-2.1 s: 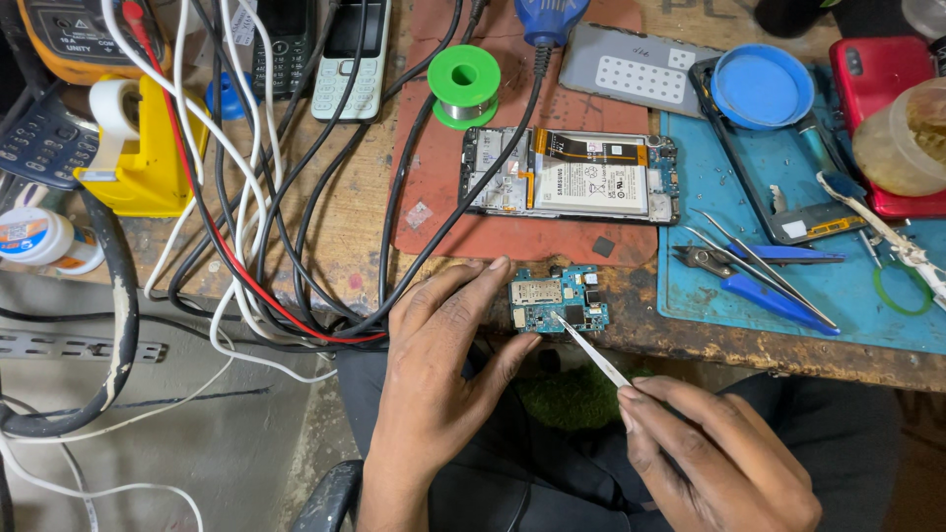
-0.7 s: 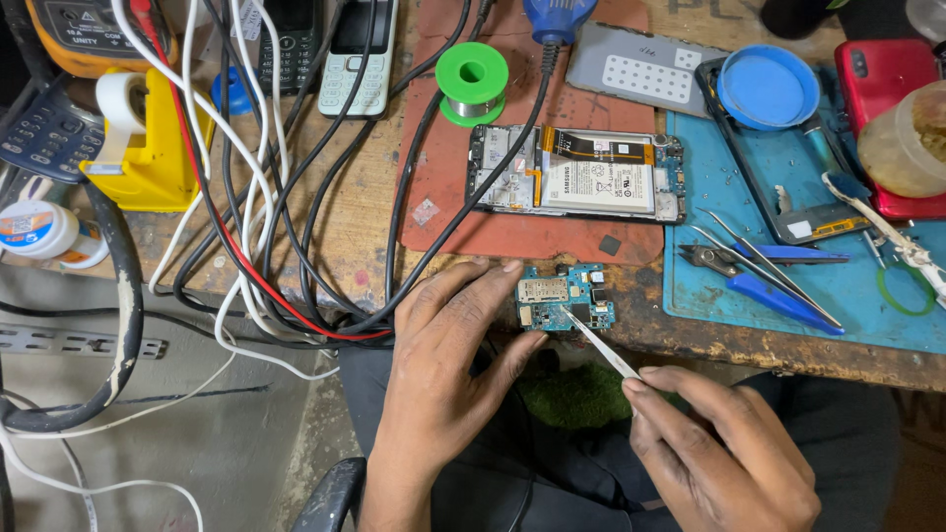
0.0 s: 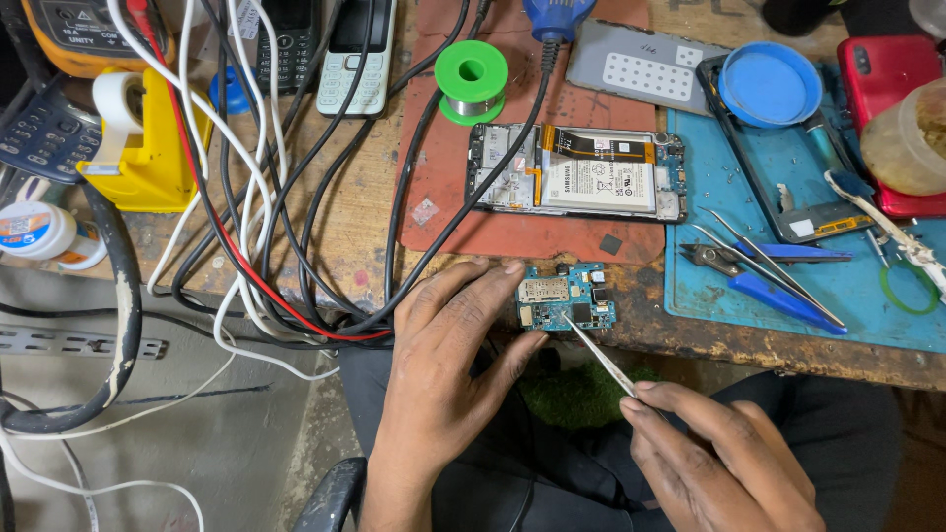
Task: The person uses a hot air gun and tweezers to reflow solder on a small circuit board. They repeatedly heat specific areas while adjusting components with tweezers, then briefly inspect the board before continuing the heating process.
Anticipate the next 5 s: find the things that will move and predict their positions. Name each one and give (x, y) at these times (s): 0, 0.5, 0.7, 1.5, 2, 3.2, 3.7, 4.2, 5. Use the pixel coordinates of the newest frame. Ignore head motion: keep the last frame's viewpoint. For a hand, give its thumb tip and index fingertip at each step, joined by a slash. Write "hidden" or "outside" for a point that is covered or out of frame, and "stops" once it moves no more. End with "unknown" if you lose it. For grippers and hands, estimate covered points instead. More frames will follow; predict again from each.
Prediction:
blue hot air gun: (557, 15) (557, 15) (557, 15) (557, 15) (557, 15) (557, 15) outside outside (755, 275)
straight flat metal scalpel-like tool: (612, 369) (616, 367) (621, 366) (621, 366) (618, 372) (892, 276) stops
left hand: (538, 342)/(514, 267) (540, 343)/(515, 269) (540, 343)/(515, 269) (540, 345)/(515, 270) (539, 343)/(514, 269) (570, 253)/(528, 174) outside unknown
right hand: (637, 427)/(637, 403) (641, 407)/(647, 390) (644, 397)/(656, 375) (643, 398)/(650, 363) (631, 403)/(644, 366) (945, 348)/outside (944, 443)/outside (890, 440)/outside (763, 386)/(788, 353)

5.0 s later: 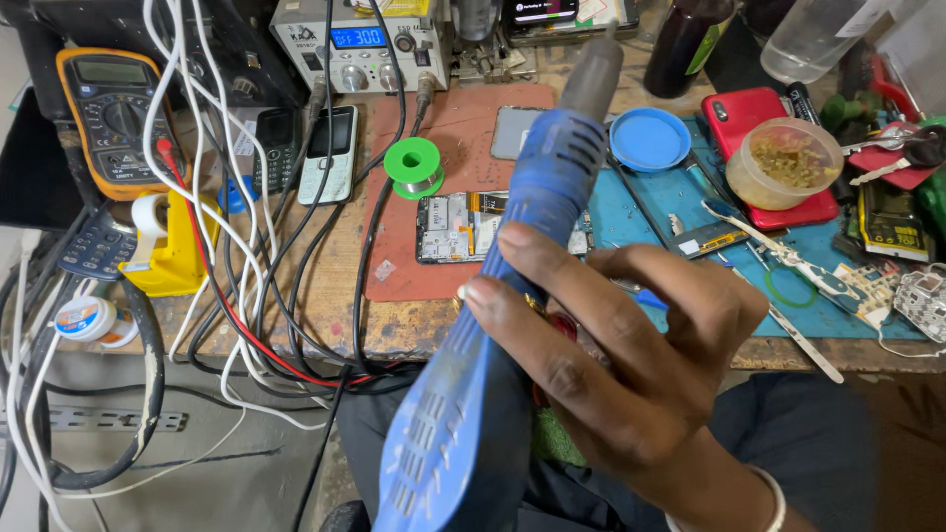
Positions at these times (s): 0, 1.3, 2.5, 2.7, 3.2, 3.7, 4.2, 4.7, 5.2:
blue hot air gun: (510, 266) (370, 79) (362, 85) (368, 95) (416, 124) (423, 125) (429, 127) stops
curved metal tweezers: (667, 279) (667, 279) (621, 267) (627, 280) (619, 270) (603, 275) (599, 274) (584, 302) (604, 286)
left hand: (381, 458)/(316, 426) (404, 126)/(407, 78) (391, 126)/(420, 111) (393, 131)/(420, 107) (433, 175)/(434, 108) (447, 184)/(409, 93) (456, 185)/(420, 88) (461, 185)/(424, 78) (464, 194)/(424, 89)
right hand: (490, 323)/(469, 296) (678, 316)/(710, 287) (600, 277)/(615, 254) (591, 271)/(606, 251) (587, 271)/(611, 250) (574, 276)/(596, 251) (574, 279)/(594, 255) (563, 311)/(570, 282) (580, 294)/(596, 270)

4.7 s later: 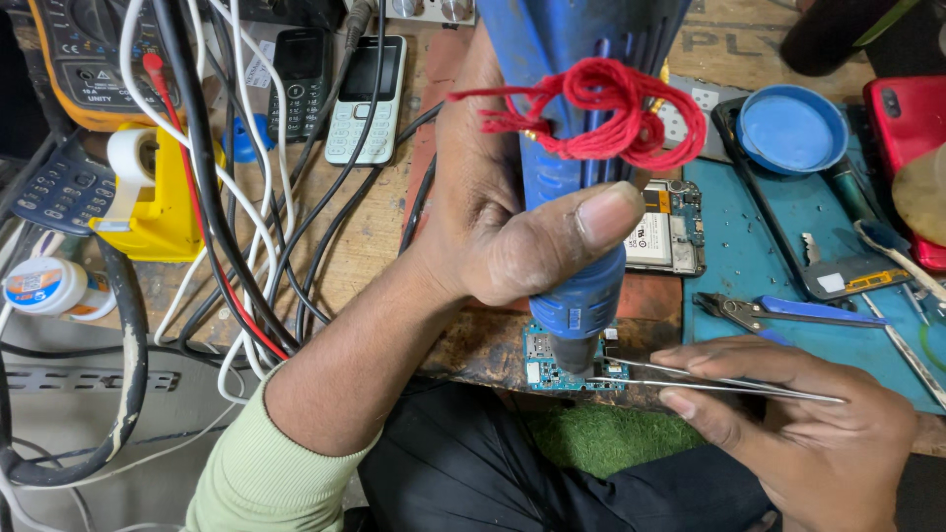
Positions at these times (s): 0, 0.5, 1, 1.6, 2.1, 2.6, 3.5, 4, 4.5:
blue hot air gun: (579, 126) (587, 131) (584, 138) (578, 136) (550, 135) (552, 138) (549, 138) (550, 144) (544, 143)
curved metal tweezers: (717, 383) (749, 366) (728, 385) (713, 390) (696, 387) stops
left hand: (617, 229)/(590, 39) (614, 240)/(596, 61) (602, 242)/(591, 90) (604, 237)/(590, 80) (586, 222)/(563, 86) (580, 213)/(558, 101) (583, 210)/(559, 109) (586, 212)/(561, 121) (578, 214)/(557, 108)
right hand: (684, 390)/(700, 353) (710, 368)/(740, 342) (694, 387)/(711, 358) (679, 402)/(699, 361) (667, 403)/(683, 363) stops

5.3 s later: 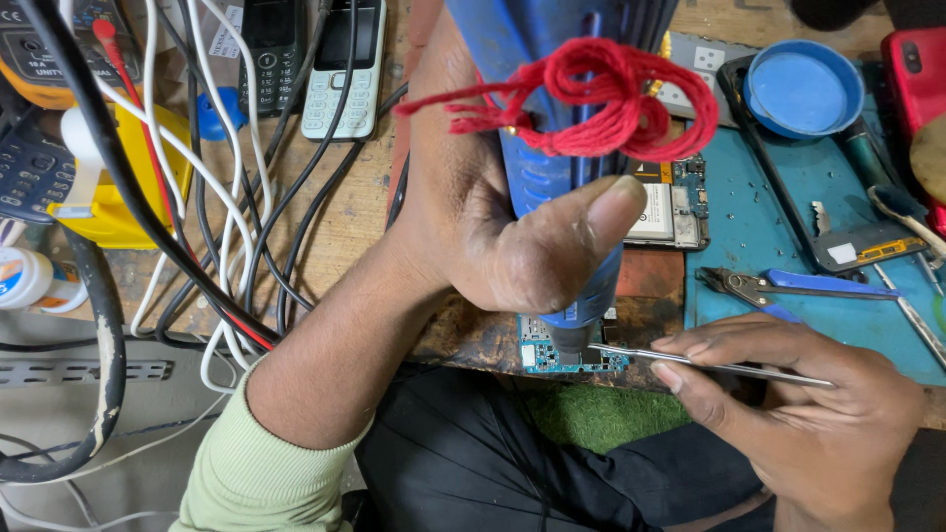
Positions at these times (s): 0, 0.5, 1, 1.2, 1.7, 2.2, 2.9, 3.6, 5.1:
blue hot air gun: (566, 111) (543, 103) (408, 36) outside outside (334, 32) (548, 91) (561, 94) (560, 118)
curved metal tweezers: (709, 365) (845, 233) hidden hidden hidden outside (791, 396) (728, 375) (691, 366)
left hand: (587, 196)/(584, 50) (572, 193)/(578, 53) (518, 198)/(537, 137) (382, 155)/(452, 60) (304, 111)/outside (403, 170)/(462, 53) (611, 228)/(561, 58) (638, 213)/(585, 9) (654, 202)/(549, 9)
right hand: (681, 371)/(701, 345) (914, 250)/(872, 251) unknown

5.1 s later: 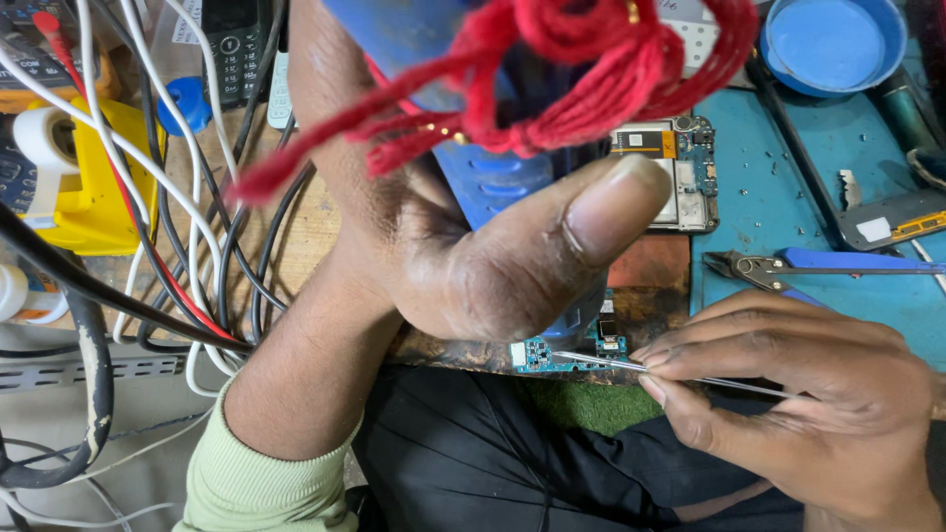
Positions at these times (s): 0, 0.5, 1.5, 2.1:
curved metal tweezers: (683, 375) (677, 374) (680, 375) (714, 383)
right hand: (651, 401)/(660, 351) (647, 402)/(656, 347) (647, 390)/(659, 342) (683, 401)/(699, 362)

